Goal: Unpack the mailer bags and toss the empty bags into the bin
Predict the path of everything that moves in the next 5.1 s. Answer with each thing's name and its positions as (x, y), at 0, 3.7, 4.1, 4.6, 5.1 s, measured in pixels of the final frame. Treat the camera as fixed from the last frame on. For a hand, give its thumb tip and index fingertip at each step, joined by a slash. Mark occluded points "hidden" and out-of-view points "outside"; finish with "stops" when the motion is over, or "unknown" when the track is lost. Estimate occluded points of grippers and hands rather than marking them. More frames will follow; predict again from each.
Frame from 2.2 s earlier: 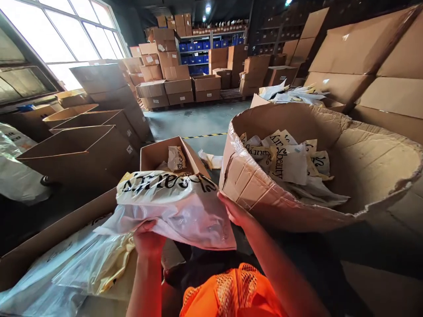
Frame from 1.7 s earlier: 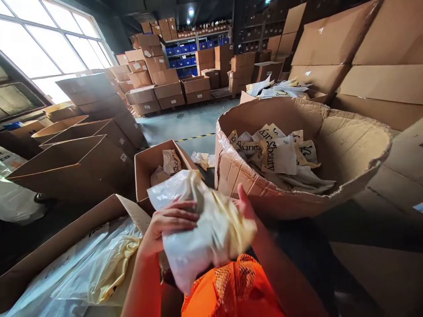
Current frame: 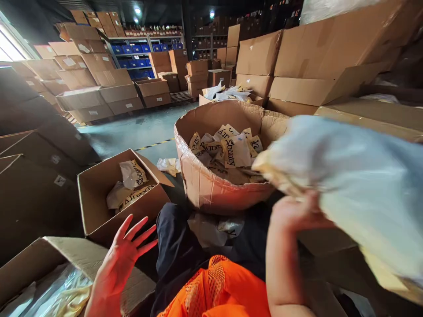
white and yellow printed mailer bag: (354, 189) hidden (384, 298) stops
right hand: (342, 191)/(320, 164) (224, 205)/(218, 200) (219, 214)/(215, 205) (212, 209)/(211, 199) (241, 178)/(253, 145)

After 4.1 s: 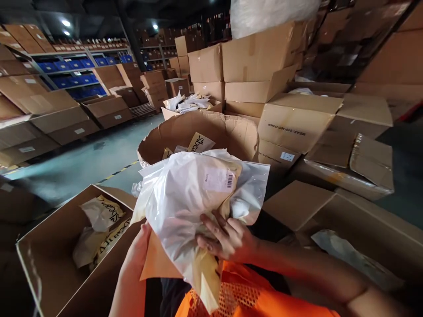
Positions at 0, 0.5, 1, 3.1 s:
left hand: (146, 223)/(162, 213) (166, 206)/(165, 205) (170, 203)/(164, 201) unknown
right hand: (205, 241)/(198, 234) (197, 236)/(193, 228) (215, 198)/(218, 164) (245, 228)/(247, 226)

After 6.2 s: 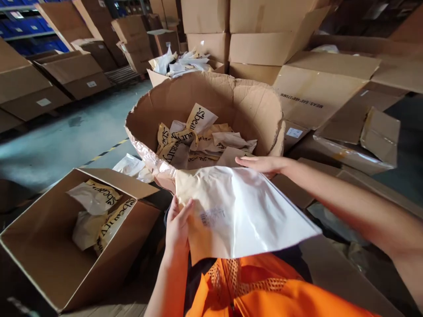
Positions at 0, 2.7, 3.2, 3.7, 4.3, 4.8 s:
translucent white and yellow mailer bag: hidden hidden hidden (202, 132) (255, 158) (202, 125)
crumpled white and yellow mailer bag: hidden hidden hidden (231, 141) (282, 208) (274, 186)
right hand: (232, 163)/(236, 165) (167, 154)/(169, 145) (179, 145)/(182, 147) (226, 111)/(229, 109) (298, 173)/(303, 166) (294, 176)/(299, 173)

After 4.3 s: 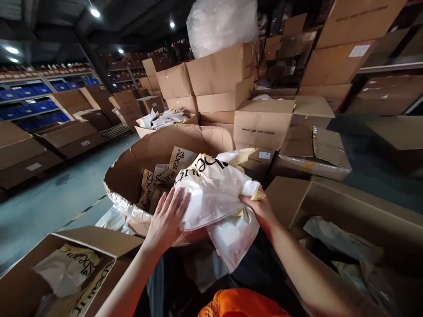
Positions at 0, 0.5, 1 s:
translucent white and yellow mailer bag: (206, 189) (153, 173) (153, 204)
crumpled white and yellow mailer bag: (235, 231) (231, 211) (232, 208)
left hand: (175, 219)/(186, 195) (118, 174)/(117, 176) (117, 198)/(119, 201)

